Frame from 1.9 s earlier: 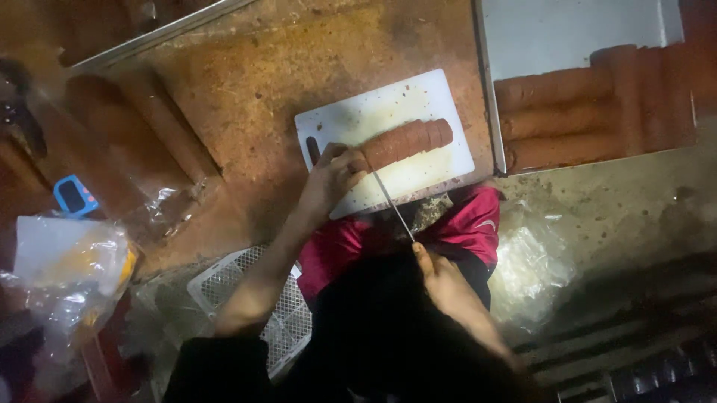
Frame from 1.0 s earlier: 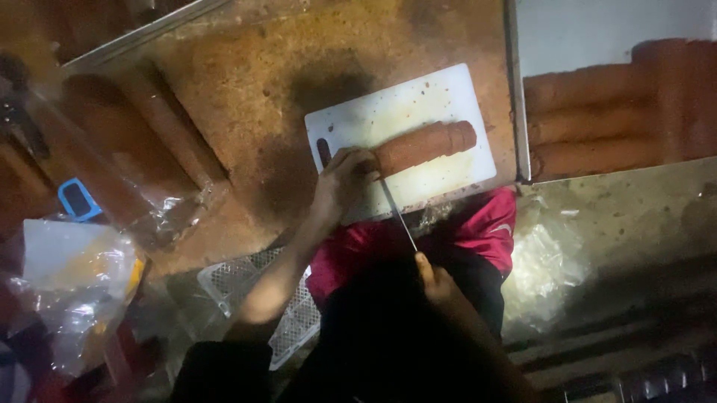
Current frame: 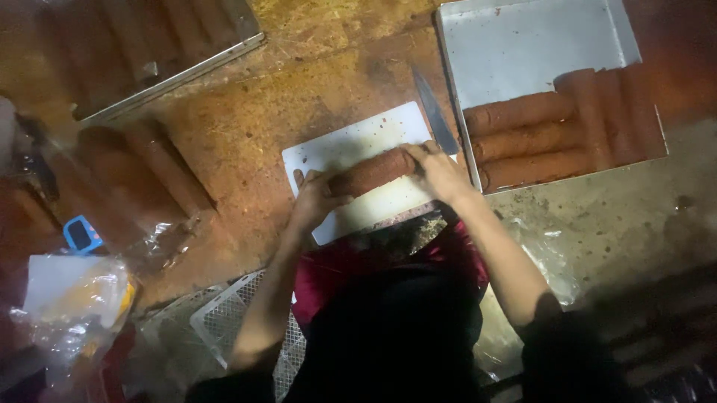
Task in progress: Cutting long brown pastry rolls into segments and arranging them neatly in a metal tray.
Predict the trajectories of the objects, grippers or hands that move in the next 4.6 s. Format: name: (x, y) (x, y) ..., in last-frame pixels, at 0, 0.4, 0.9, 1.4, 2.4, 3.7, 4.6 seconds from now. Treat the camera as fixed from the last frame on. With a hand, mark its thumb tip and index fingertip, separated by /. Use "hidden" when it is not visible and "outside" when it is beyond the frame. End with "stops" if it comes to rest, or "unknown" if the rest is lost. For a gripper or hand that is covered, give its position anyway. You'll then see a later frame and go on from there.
brown pastry roll: (372, 172) (368, 174) (458, 55) (458, 70) (464, 64) stops
brown pastry roll: (123, 185) (123, 185) (123, 185) (123, 185) (123, 185) (336, 178) (376, 177)
clear plastic wrapper: (143, 224) (143, 224) (143, 224) (143, 224) (143, 224) (391, 168) (523, 282)
left hand: (349, 201)/(338, 174) (349, 203)/(343, 180) (413, 33)/(438, 5) (437, 52)/(458, 34) (166, 142)/(133, 116) (329, 181)/(300, 164) (386, 195)/(370, 157)
right hand: (413, 177)/(400, 141) (404, 181)/(398, 143) (451, 102)/(498, 73) (467, 106)/(483, 94) (441, 256)/(437, 244) (433, 143)/(407, 137) (532, 322)/(525, 322)

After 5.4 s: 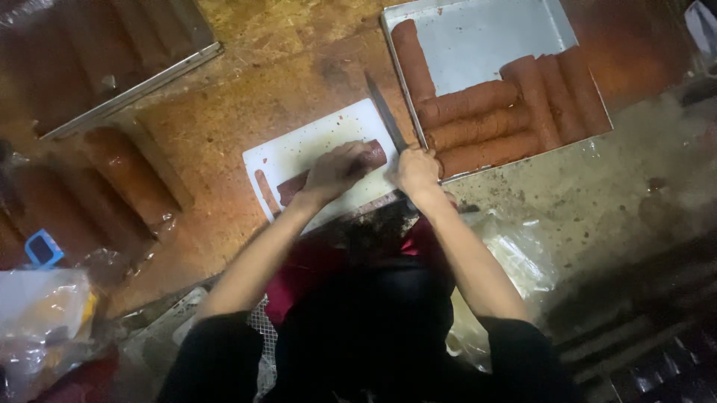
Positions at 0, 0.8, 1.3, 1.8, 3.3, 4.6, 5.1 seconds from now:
white-handled kitchen knife: (395, 137) (387, 157) (379, 129) (390, 194) (387, 200) (363, 193) (336, 151)
left hand: (369, 171)/(369, 149) (372, 165)/(373, 148) (370, 161)/(374, 151) (371, 160)/(370, 150) (357, 176)/(353, 151) (342, 178)/(338, 159) (342, 175)/(337, 156)
right hand: (400, 169)/(413, 156) (408, 208)/(406, 217) (395, 192)/(393, 198) (408, 245)/(405, 248) (415, 268)/(414, 264) (393, 247)/(393, 255) (353, 177)/(357, 200)

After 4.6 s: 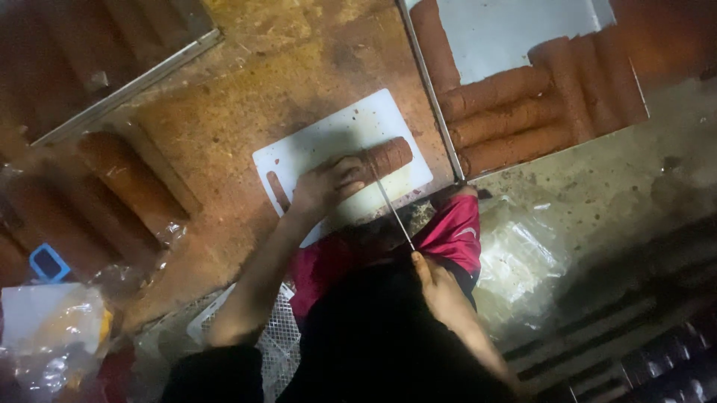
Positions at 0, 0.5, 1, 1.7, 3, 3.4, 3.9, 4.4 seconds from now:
white-handled kitchen knife: (398, 218) (363, 172) (398, 235) (359, 190) (345, 185) (380, 242) (366, 236) (339, 208)
left hand: (361, 185)/(356, 164) (361, 181)/(355, 161) (351, 193)/(350, 167) (350, 190)/(346, 172) (339, 196)/(333, 174) (327, 195)/(329, 172) (328, 206)/(320, 183) (324, 199)/(316, 182)
right hand: (418, 256)/(415, 261) (370, 179)/(373, 202) (427, 284)/(423, 284) (375, 209)/(370, 202) (358, 199)/(355, 205) (404, 279)/(406, 288) (395, 276)/(398, 278) (360, 248)/(352, 228)

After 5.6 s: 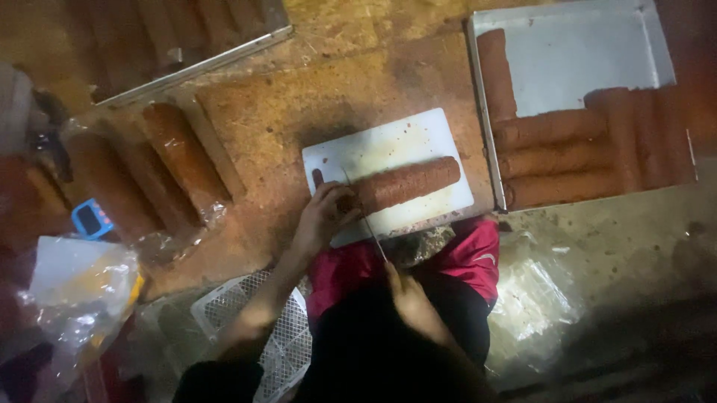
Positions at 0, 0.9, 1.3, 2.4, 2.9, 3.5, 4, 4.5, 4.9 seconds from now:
white-handled kitchen knife: (373, 236) (466, 165) (464, 153) stops
brown pastry roll: (398, 185) (396, 184) (397, 181) (522, 65) stops
brown pastry roll: (186, 159) (186, 159) (186, 159) (186, 159) (176, 153) (347, 188) (377, 196) (396, 188) (391, 181)
clear plastic wrapper: (196, 177) (196, 177) (196, 177) (196, 177) (184, 163) (350, 180) (387, 210) (621, 199) (539, 298)
left hand: (356, 212)/(351, 193) (363, 220)/(348, 181) (380, 208)/(370, 165) (426, 113)/(463, 82) (209, 159)/(141, 134) (356, 207)/(322, 163) (396, 221)/(365, 172) (404, 193)/(404, 191) (403, 203)/(385, 163)
right hand: (399, 289)/(390, 265) (470, 213)/(486, 188) (427, 189)/(438, 149) (505, 195)/(542, 167) (448, 251)/(448, 232) (360, 216)/(356, 184) (412, 198)/(399, 192) (699, 282)/(711, 248) (597, 351)/(596, 344)

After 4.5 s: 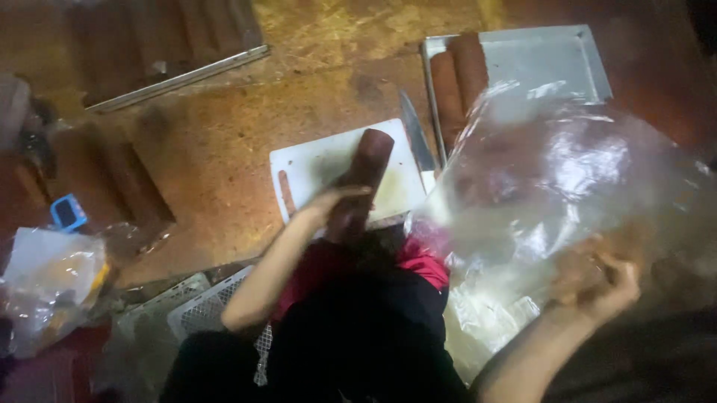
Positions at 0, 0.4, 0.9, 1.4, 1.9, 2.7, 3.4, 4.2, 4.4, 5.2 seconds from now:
white-handled kitchen knife: (422, 157) (422, 157) (422, 157) (427, 153) (424, 188) (396, 181) (412, 214) (388, 204) (406, 231) (376, 183)
clear plastic wrapper: (549, 185) (505, 300) stops
left hand: (365, 190)/(369, 191) (365, 200)/(350, 164) (370, 199)/(352, 157) (385, 192)/(373, 153) (391, 178)/(388, 162) (390, 178)/(388, 166) (378, 178)/(378, 160) (376, 178)/(373, 161) (374, 187)/(374, 164) (369, 184)/(368, 168)
right hand: (620, 258)/(630, 227) (562, 348)/(563, 342) (471, 337)/(473, 337) (428, 191)/(437, 168) (427, 209)/(429, 219) (405, 197)/(403, 194) (426, 253)/(426, 256) (402, 237)/(399, 240) (420, 267)/(419, 270) (384, 197)/(379, 198)

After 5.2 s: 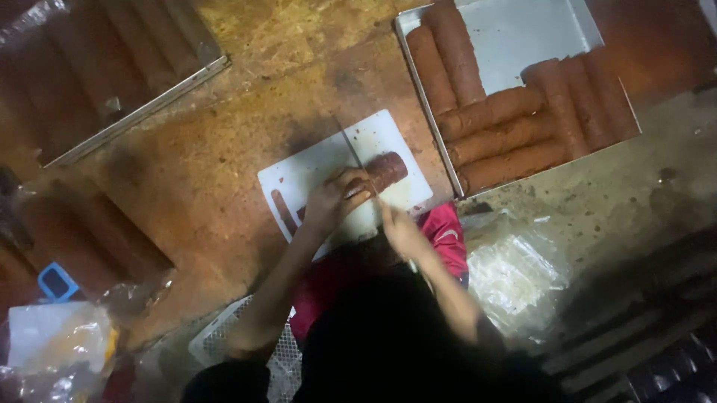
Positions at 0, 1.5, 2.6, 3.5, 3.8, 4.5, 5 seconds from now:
white-handled kitchen knife: (372, 188) (394, 249) (387, 248) (347, 215) (386, 264) (330, 207) (366, 259)
left hand: (367, 195)/(362, 178) (356, 211)/(346, 186) (347, 213)/(337, 188) (337, 213)/(329, 200) (326, 230)/(322, 203) (324, 223)/(319, 204) (318, 235)/(309, 215)
right hand: (383, 203)/(377, 202) (422, 292)/(428, 312) (413, 290)/(414, 298) (362, 235)/(360, 236) (414, 303)/(417, 315) (348, 230)/(344, 221) (394, 310)/(391, 292)

